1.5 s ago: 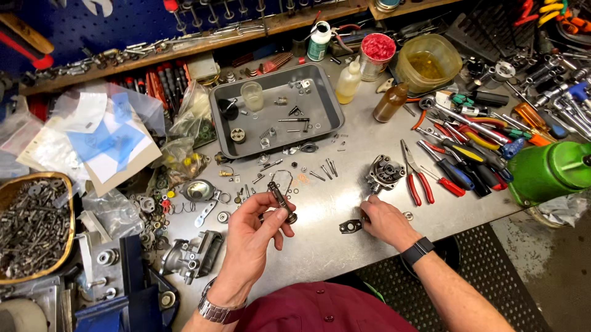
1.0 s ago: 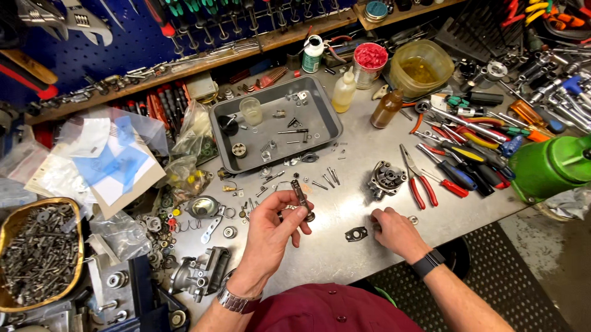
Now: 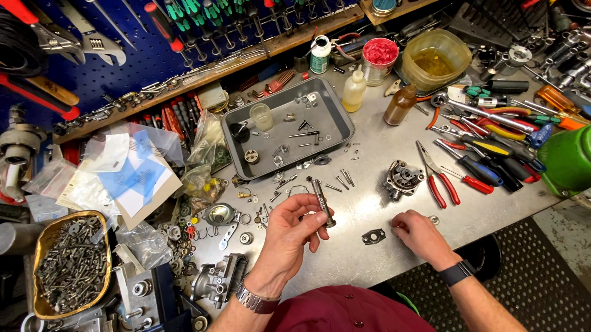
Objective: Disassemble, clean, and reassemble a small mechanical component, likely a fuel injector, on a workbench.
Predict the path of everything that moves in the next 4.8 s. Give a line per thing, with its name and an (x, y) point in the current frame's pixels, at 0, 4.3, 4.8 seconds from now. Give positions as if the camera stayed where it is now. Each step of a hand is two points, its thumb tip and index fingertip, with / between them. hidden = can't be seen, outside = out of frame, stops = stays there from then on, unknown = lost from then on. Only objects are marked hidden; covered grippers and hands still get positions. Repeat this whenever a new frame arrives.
right hand: (396, 230)/(394, 230) outside outside

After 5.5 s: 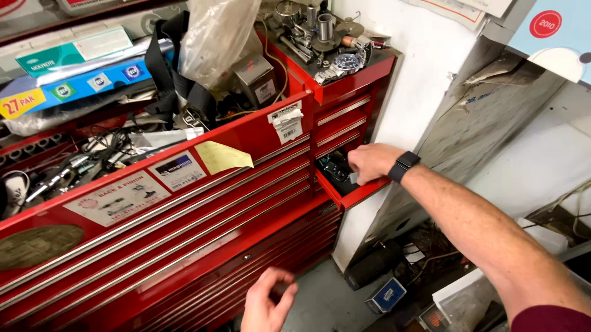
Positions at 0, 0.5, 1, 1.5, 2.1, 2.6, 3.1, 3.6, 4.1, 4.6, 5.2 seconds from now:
small clear plastic vial: (355, 177) (337, 205) (354, 207) (341, 201) (336, 201) (343, 201) (349, 188) (352, 187) (363, 180) (357, 184) (343, 178)
white vial cap: hidden (339, 198) (366, 205) (354, 193) (348, 192) (353, 182) (358, 171) (358, 171) hidden hidden hidden
small thin abrasive stick: hidden hidden hidden hidden hidden hidden hidden hidden (351, 193) (338, 193) (323, 192)
left hand: (294, 284)/(291, 282) (332, 203)/(339, 198) (359, 215)/(356, 202) (344, 202)/(349, 204) (330, 197)/(337, 211) (347, 207)/(344, 193) (345, 200)/(338, 179) (336, 195)/(344, 187) (344, 189)/(348, 186) (345, 192)/(346, 192) (319, 199)/(319, 195)
right hand: (362, 182)/(362, 175) (339, 218)/(333, 198) (360, 201)/(360, 204) (356, 198)/(349, 187) (357, 188)/(350, 182) (354, 195)/(349, 178) (355, 195)/(349, 172) (363, 196)/(354, 183) (372, 190)/(363, 178) (367, 195)/(356, 178) (346, 192)/(347, 182)

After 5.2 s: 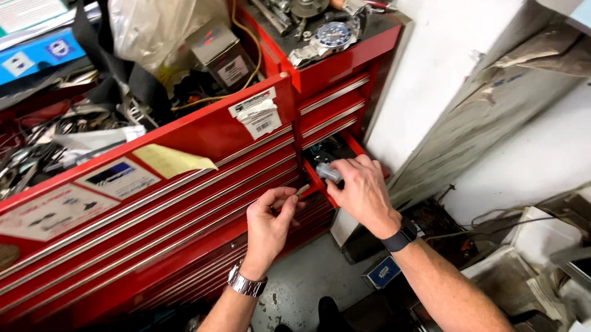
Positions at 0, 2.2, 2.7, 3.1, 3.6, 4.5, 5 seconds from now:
left hand: (296, 199)/(297, 193) outside unknown

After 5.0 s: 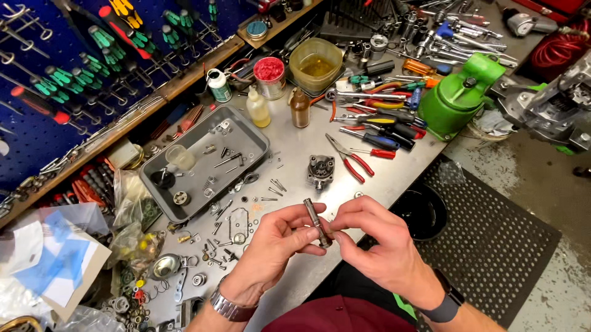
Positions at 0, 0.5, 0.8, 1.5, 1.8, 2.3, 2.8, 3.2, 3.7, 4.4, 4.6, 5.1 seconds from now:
stepped metal shaft: (317, 222) (311, 223) (307, 225) (302, 230) stops
small thin abrasive stick: (332, 231) (324, 229) (318, 227) (306, 225) (307, 221) (306, 219) (306, 220) (306, 221) hidden hidden hidden hidden
left hand: (318, 231)/(325, 210) (312, 235)/(323, 211) (308, 235)/(319, 212) (302, 238)/(315, 214) (302, 236)/(314, 213) (302, 235)/(313, 212) (304, 236)/(314, 213) stops
right hand: (338, 231)/(333, 227) (325, 230)/(319, 225) (318, 228)/(312, 223) (311, 233)/(306, 229) (310, 230)/(306, 226) (311, 229)/(304, 224) (308, 231)/(303, 227) (310, 232)/(303, 226) (312, 232)/(306, 227) stops

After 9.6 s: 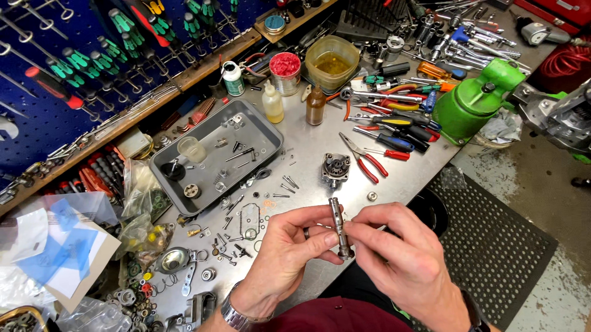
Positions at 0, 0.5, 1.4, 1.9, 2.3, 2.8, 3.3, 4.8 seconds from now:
small thin abrasive stick: (325, 226) (343, 218) hidden hidden hidden (346, 220) hidden hidden

